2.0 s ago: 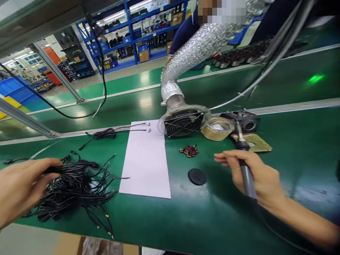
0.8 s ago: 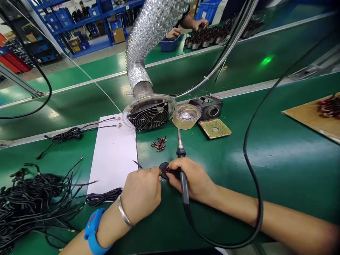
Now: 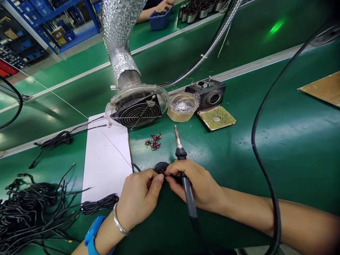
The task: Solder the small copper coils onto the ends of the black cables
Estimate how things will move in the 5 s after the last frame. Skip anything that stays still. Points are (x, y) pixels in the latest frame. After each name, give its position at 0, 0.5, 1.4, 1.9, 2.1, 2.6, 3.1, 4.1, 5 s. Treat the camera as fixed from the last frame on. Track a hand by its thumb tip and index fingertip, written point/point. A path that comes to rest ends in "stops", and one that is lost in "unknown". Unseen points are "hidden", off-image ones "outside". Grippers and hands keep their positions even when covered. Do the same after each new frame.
soldering iron: (185, 177) (189, 176) (181, 175) (178, 172) (180, 171) (182, 170) (185, 169) (184, 175) (179, 175)
bundled black cable: (100, 205) (99, 205) (97, 206) (99, 205) (99, 205) (100, 205) (101, 205) (83, 220) (92, 218)
small copper coil: (164, 172) (164, 172) (164, 172) (163, 172) (163, 172) (166, 172) (166, 172) (164, 175) (154, 182)
thin solder wire: (109, 139) (109, 137) (109, 140) (111, 142) (110, 143) (119, 133) (117, 139) (106, 137) (97, 144)
left hand: (161, 175)/(158, 190) (162, 177)/(163, 186) (155, 171)/(156, 179) (156, 167)/(157, 175) (156, 168)/(157, 177) (155, 171)/(155, 172) (154, 178)/(157, 174) (144, 188)/(142, 194) (151, 175)/(151, 188)
right hand: (173, 177)/(172, 177) (172, 173)/(172, 172) (172, 174)/(164, 176) (174, 174)/(162, 169) (171, 170)/(163, 169) (172, 170)/(163, 163) (176, 168)/(166, 163) (168, 178)/(162, 164) (158, 178)/(160, 167)

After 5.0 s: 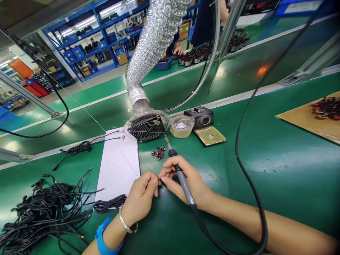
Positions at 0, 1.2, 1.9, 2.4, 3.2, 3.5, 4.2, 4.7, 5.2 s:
soldering iron: (180, 175) (180, 186) (183, 185) (182, 183) (196, 182) (221, 187) (218, 182) (216, 185) (217, 188)
bundled black cable: (110, 204) (111, 201) (109, 203) (109, 202) (109, 199) (111, 199) (112, 198) stops
small copper coil: (160, 181) hidden hidden hidden (170, 177) stops
thin solder wire: (118, 147) (119, 153) (121, 149) (118, 152) (119, 150) (125, 154) (129, 153) stops
left hand: (157, 176)/(157, 189) (158, 178)/(157, 188) (165, 191)/(162, 199) (162, 191)/(161, 197) (159, 181)/(157, 186) (161, 177)/(160, 180) stops
right hand: (163, 178)/(165, 168) (165, 185)/(165, 179) (167, 188)/(163, 181) (168, 186)/(162, 179) (179, 174)/(165, 169) (201, 183)/(188, 171) (196, 176)/(191, 174) (194, 179)/(189, 177) (197, 183)/(189, 178)

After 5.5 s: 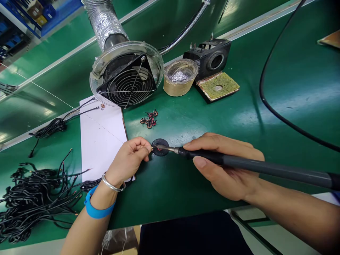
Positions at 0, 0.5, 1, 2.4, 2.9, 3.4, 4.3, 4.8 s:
soldering iron: (226, 160) (181, 157) (171, 156) (242, 172) (242, 170) (242, 173) (257, 169) (180, 152)
bundled black cable: (91, 186) (90, 186) (93, 185) (98, 185) stops
thin solder wire: (106, 129) (103, 131) (102, 133) (104, 140) stops
round black pad: (160, 147) (158, 151) (155, 159) (160, 146) (160, 146) (160, 146) (160, 146) (158, 150)
left hand: (150, 148)/(149, 153) (153, 147)/(150, 157) (153, 149)/(152, 159) stops
right hand: (196, 154)/(184, 151) (165, 149)/(153, 150) (161, 154)/(149, 150) (209, 165)/(201, 157) (207, 164)/(198, 157) (208, 165)/(199, 159) (216, 162)/(209, 151) (162, 148)/(154, 149)

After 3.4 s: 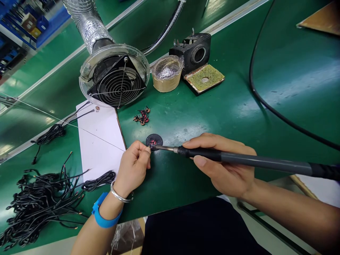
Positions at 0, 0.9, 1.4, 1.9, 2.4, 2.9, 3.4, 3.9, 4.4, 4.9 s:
soldering iron: (223, 157) (232, 151) (170, 145) (165, 151) (167, 152) (164, 156) (211, 136) (219, 137) (219, 139) (222, 143)
bundled black cable: (99, 181) (98, 181) (97, 182) (94, 184) (94, 184) (90, 189) (96, 186) (99, 183) stops
thin solder wire: (102, 140) (102, 138) (100, 139) (96, 137) (96, 136) (92, 137) (95, 138) (99, 139) stops
left hand: (148, 148)/(147, 157) (145, 148)/(147, 155) (146, 146)/(146, 156) (147, 146)/(148, 156) (147, 145)/(148, 156) (150, 146)/(149, 156) (149, 140)/(146, 151) stops
right hand: (195, 154)/(185, 149) (199, 149)/(191, 140) (153, 143)/(146, 144) (152, 148)/(139, 149) (155, 149)/(145, 149) (152, 154)/(143, 156) (179, 130)/(167, 121) (192, 140)/(187, 135) (193, 141)/(184, 137) (196, 143)/(186, 139)

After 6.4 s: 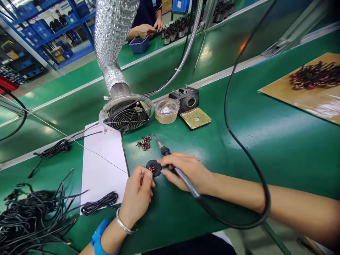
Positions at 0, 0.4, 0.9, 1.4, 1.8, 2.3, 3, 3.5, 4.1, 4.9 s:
soldering iron: (178, 171) (168, 173) (177, 164) (179, 170) (179, 175) (178, 173) (177, 169) (179, 171) (181, 177) (190, 193)
bundled black cable: (99, 204) (100, 203) (99, 204) (98, 205) (98, 205) (99, 205) (98, 205) (97, 206) (94, 212) (91, 223)
small copper coil: (153, 169) (153, 171) (168, 175) (170, 177) (172, 178) (175, 180) (167, 177) (170, 176) (168, 180) hidden
thin solder wire: (106, 160) (107, 161) (108, 150) (110, 141) (111, 139) (110, 141) (108, 148) (108, 147) (105, 148) (118, 152)
left hand: (151, 169)/(151, 179) (152, 177)/(150, 184) (155, 182)/(157, 183) (158, 187)/(162, 184) (159, 188)/(161, 187) (159, 188)/(161, 186) (154, 185)/(156, 183) (157, 185)/(159, 185) (155, 184)/(160, 184) (158, 197)/(159, 191)
right hand: (166, 169)/(161, 167) (159, 170)/(154, 169) (165, 181)/(161, 163) (169, 181)/(160, 169) (168, 183)/(158, 174) (169, 184)/(159, 173) (162, 184)/(158, 168) (163, 182)/(160, 167) (166, 186)/(160, 177) (177, 187)/(166, 196)

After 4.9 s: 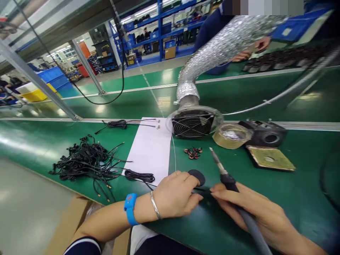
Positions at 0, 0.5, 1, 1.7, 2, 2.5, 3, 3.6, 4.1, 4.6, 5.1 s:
soldering iron: (242, 209) (216, 182) (157, 135) (157, 140) (237, 167) (207, 157) (217, 182) (216, 179) (219, 177) (213, 182) (216, 176)
bundled black cable: (139, 176) (111, 154) (119, 126) (116, 124) stops
small copper coil: hidden hidden hidden hidden hidden (197, 150) (199, 174) stops
thin solder wire: (173, 142) (126, 99) (119, 110) (129, 122) (139, 146) (164, 112) (164, 132) (160, 137) (163, 136) (166, 130) (165, 130)
left hand: (197, 194)/(202, 190) (109, 158)/(109, 151) (115, 129)/(116, 125) (126, 138)/(128, 141) (147, 157)/(150, 163) (187, 168)/(189, 174) (185, 176)/(191, 175) (186, 179)/(193, 173) (186, 174)/(192, 174) (187, 171)/(187, 179) (188, 166)/(186, 174)
right hand: (222, 199)/(213, 196) (197, 173)/(188, 171) (152, 133)/(152, 130) (156, 138)/(150, 138) (220, 158)/(215, 151) (200, 157)/(202, 154) (204, 178)/(204, 174) (202, 176)/(203, 173) (204, 177)/(205, 171) (209, 177)/(200, 177) (211, 177)/(203, 169)

